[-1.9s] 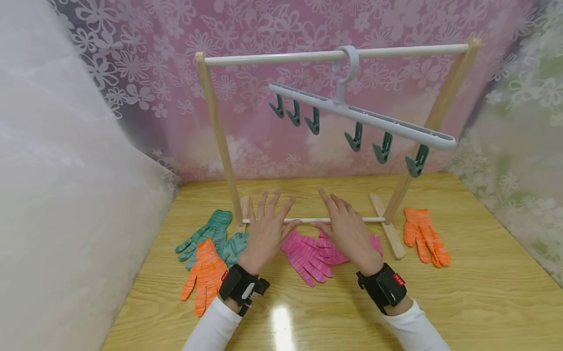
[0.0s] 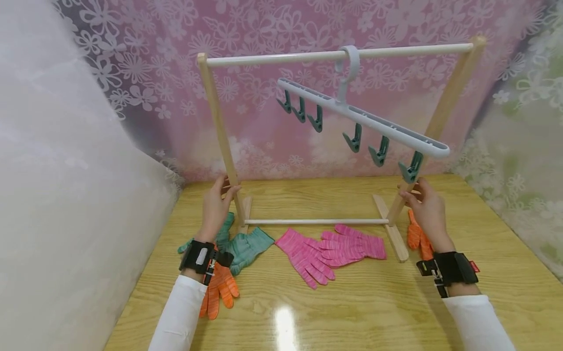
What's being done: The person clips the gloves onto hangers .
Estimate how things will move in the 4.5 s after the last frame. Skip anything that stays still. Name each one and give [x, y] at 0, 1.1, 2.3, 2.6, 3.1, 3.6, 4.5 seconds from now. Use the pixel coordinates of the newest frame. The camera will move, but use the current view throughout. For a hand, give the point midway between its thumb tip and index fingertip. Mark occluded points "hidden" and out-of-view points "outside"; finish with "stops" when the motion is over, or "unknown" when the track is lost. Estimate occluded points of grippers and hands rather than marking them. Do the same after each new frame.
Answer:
wooden rack with white rails: [325, 141] [322, 133] stops
gray hanger with green clips: [345, 110] [340, 100] [337, 96] stops
left hand: [242, 180] [243, 170] [244, 167] [233, 160] [282, 135] [390, 147] [418, 125]
right hand: [406, 185] [398, 172] [397, 168] [411, 167] [425, 184] [423, 193] [428, 233]

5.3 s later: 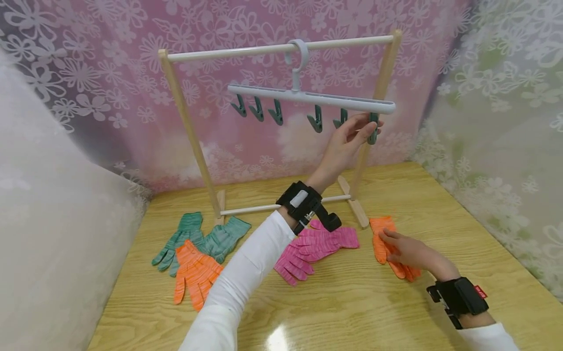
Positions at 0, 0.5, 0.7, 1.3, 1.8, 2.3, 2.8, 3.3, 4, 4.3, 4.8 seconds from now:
orange glove: [389, 246] [390, 250] [389, 250] [390, 251] [389, 246] [379, 220] [369, 198] [368, 185] [369, 177] stops
right hand: [386, 246] [391, 234] [395, 221] [393, 229] [393, 217] [375, 195] [376, 171] [381, 157] [382, 148] [383, 145] [380, 157]

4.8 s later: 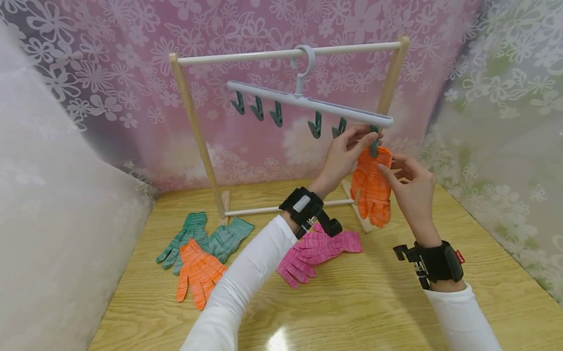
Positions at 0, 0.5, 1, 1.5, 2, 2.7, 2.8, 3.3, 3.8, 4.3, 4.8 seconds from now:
orange glove: [372, 184] [374, 183] [371, 181] [369, 180] [360, 167] stops
pink glove: [330, 245] [330, 245] [330, 245] [330, 245] [330, 245] [330, 245] [330, 245] [331, 243] [334, 239] [339, 226] [339, 214]
left hand: [379, 134] [376, 138] [369, 139] [361, 150] [349, 148] [349, 127] stops
right hand: [385, 161] [388, 179] [387, 192] [387, 196] [387, 204] [359, 219] [356, 222] [354, 237] [359, 232] [360, 208] [355, 193]

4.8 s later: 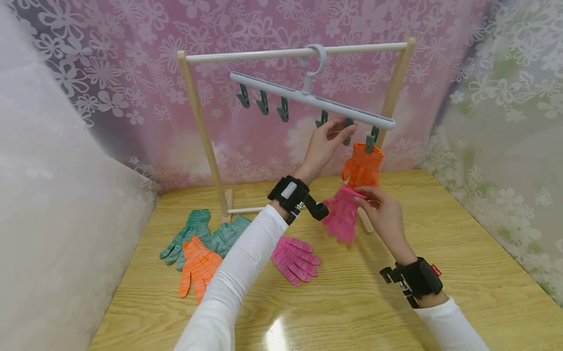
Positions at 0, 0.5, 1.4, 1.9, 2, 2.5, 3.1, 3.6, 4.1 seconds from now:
pink glove: [343, 214] [343, 201] [347, 181] [347, 176] [347, 175] [346, 172] [347, 170] [350, 169] [341, 164]
left hand: [356, 126] [356, 127] [358, 126] [359, 124] [359, 124] [358, 122] [357, 125] [355, 126] [341, 131]
right hand: [359, 193] [353, 177] [357, 155] [359, 150] [360, 149] [359, 145] [360, 140] [360, 152] [359, 174]

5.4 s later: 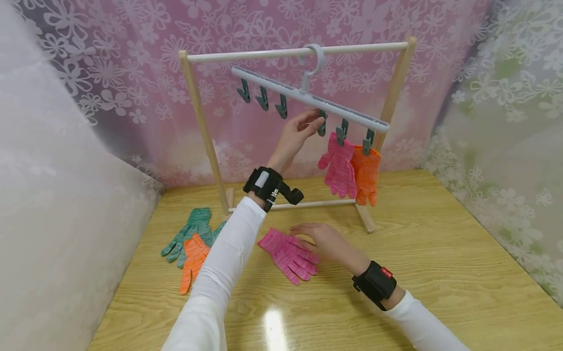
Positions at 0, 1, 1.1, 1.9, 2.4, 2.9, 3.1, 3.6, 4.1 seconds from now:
pink glove: [289, 254] [321, 241] [323, 242] [321, 240] [316, 232] [312, 211] [312, 201] [316, 180] [316, 168]
right hand: [298, 239] [322, 244] [322, 234] [317, 222] [312, 206] [316, 189] [318, 179] [326, 158] [331, 147]

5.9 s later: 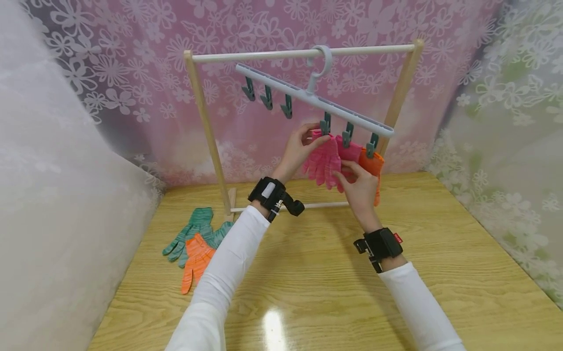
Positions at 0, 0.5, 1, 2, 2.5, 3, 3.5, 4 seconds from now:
teal glove: [221, 233] [221, 233] [221, 233] [221, 233] [235, 229] [239, 229] [249, 233] [256, 251]
left hand: [329, 132] [321, 160] [303, 183] [253, 188] [249, 227] [265, 234] [280, 236] [282, 232]
right hand: [339, 167] [336, 187] [311, 193] [289, 102] [283, 102] [282, 108] [283, 113] [283, 116]

